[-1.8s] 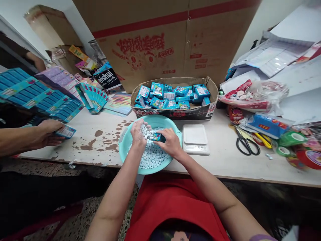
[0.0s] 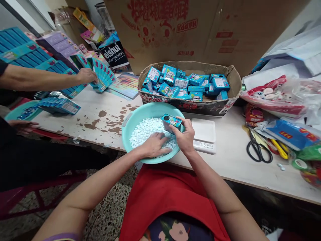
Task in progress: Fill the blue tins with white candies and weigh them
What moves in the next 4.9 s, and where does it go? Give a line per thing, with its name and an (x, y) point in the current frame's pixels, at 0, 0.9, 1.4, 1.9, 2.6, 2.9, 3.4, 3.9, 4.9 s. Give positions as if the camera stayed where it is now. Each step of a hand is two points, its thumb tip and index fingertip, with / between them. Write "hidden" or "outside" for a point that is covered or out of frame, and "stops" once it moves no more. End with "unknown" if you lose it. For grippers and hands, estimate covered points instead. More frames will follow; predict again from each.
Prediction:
blue candy tin: (172, 123) (163, 129) (164, 129) (165, 129) (160, 129) (164, 129) (156, 132) (156, 129) (207, 125)
left hand: (168, 147)/(166, 139) (148, 105)/(147, 111) (153, 104)/(150, 114) (151, 103)/(152, 118) (136, 119)/(137, 130) (138, 123)/(138, 134) (133, 110)/(136, 125) (135, 110)/(141, 115) (162, 146)/(160, 146)
right hand: (172, 125)/(176, 118) (160, 133)/(163, 124) (160, 133)/(163, 124) (161, 133)/(164, 124) (159, 132)/(161, 123) (166, 133)/(168, 122) (156, 136)/(157, 126) (155, 134)/(156, 123) (229, 129)/(235, 123)

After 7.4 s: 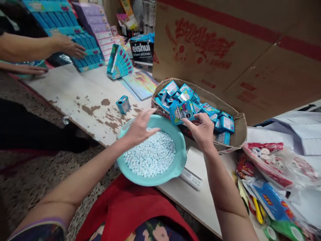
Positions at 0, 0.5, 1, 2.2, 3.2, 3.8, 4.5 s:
blue candy tin: (182, 112) (172, 138) (174, 139) (162, 155) (171, 150) (173, 150) (161, 155)
left hand: (157, 128)/(155, 111) (161, 146)/(160, 134) (159, 172)/(159, 165) (163, 132)/(160, 136) (158, 133)/(157, 139) (156, 154)/(153, 154) (160, 130)/(156, 132)
right hand: (182, 120)/(189, 120) (173, 140)/(182, 131) (173, 138)/(179, 133) (155, 156)/(161, 149) (166, 152)/(173, 147) (168, 151)/(176, 146) (155, 158)/(161, 150)

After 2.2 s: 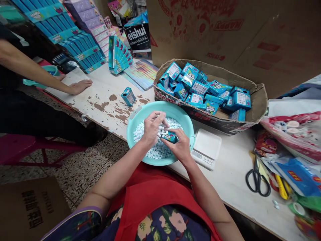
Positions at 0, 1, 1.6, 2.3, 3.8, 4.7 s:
blue candy tin: (170, 137) (178, 132) (180, 132) (169, 137) (171, 136) (199, 138)
left hand: (166, 112)/(164, 118) (162, 115)/(162, 122) (164, 137)/(161, 138) (163, 110)/(160, 114) (170, 111)/(168, 117) (164, 149)/(163, 143)
right hand: (162, 138)/(167, 131) (172, 133)/(179, 128) (175, 132)/(182, 127) (162, 139)/(167, 132) (165, 137)/(170, 130) (195, 136)/(204, 130)

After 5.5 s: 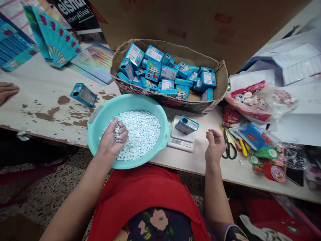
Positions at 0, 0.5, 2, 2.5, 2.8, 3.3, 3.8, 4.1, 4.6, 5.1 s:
blue candy tin: (187, 125) (187, 125) (145, 131) (183, 125) (191, 127) (191, 127) (191, 127) (191, 127) (169, 128) (156, 132)
left hand: (118, 119)/(120, 126) (117, 117)/(119, 124) (112, 98)/(122, 118) (135, 136)/(134, 129) (134, 144)/(134, 139) (133, 144)/(133, 140) (135, 144)/(134, 140) (136, 149)/(137, 151) (128, 130)/(128, 130) (139, 126)/(143, 127)
right hand: (209, 133)/(211, 130) (206, 133)/(206, 131) (140, 137)/(145, 125) (181, 130)/(188, 122) (191, 130)/(199, 124) (219, 135)/(222, 134) (211, 133)/(214, 130) (189, 132)/(194, 128) (168, 136)/(172, 128) (155, 139)/(157, 131)

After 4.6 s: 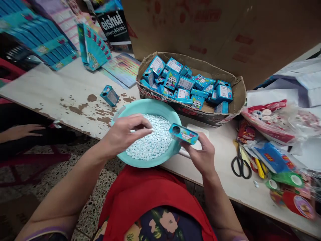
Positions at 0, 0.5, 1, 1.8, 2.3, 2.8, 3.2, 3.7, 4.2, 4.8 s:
blue candy tin: (184, 135) (171, 137) (204, 135) (201, 137) (201, 136) (188, 133) (158, 137) (160, 135) (201, 137) (200, 137)
left hand: (151, 131)/(150, 132) (161, 129)/(164, 131) (146, 144)/(146, 143) (148, 146)/(147, 144) (151, 152)/(151, 153) (140, 118)/(137, 129) (137, 107)/(142, 124) (128, 105)/(137, 118) (142, 140)/(141, 142) (138, 139)/(137, 142)
right hand: (184, 142)/(188, 135) (171, 144)/(174, 136) (201, 138)/(206, 136) (228, 149)/(227, 147) (212, 144)/(213, 140) (185, 140)/(191, 133) (157, 143)/(161, 134) (162, 142)/(166, 135) (200, 140)/(206, 137) (216, 157)/(222, 152)

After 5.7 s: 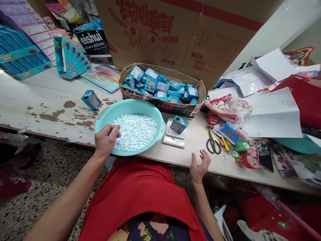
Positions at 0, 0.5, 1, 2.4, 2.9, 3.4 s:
blue candy tin: (91, 100) (91, 100) (91, 100) hidden hidden (67, 93)
blue candy tin: (179, 125) (179, 125) (178, 107) hidden hidden (56, 85)
left hand: (119, 127)/(119, 132) (123, 130)/(123, 135) (120, 123)/(118, 116) unknown
right hand: (194, 154)/(200, 150) (185, 144)/(195, 138) (171, 113)/(177, 110) (147, 138)/(157, 133) (148, 138)/(155, 133) (146, 135)/(162, 134)

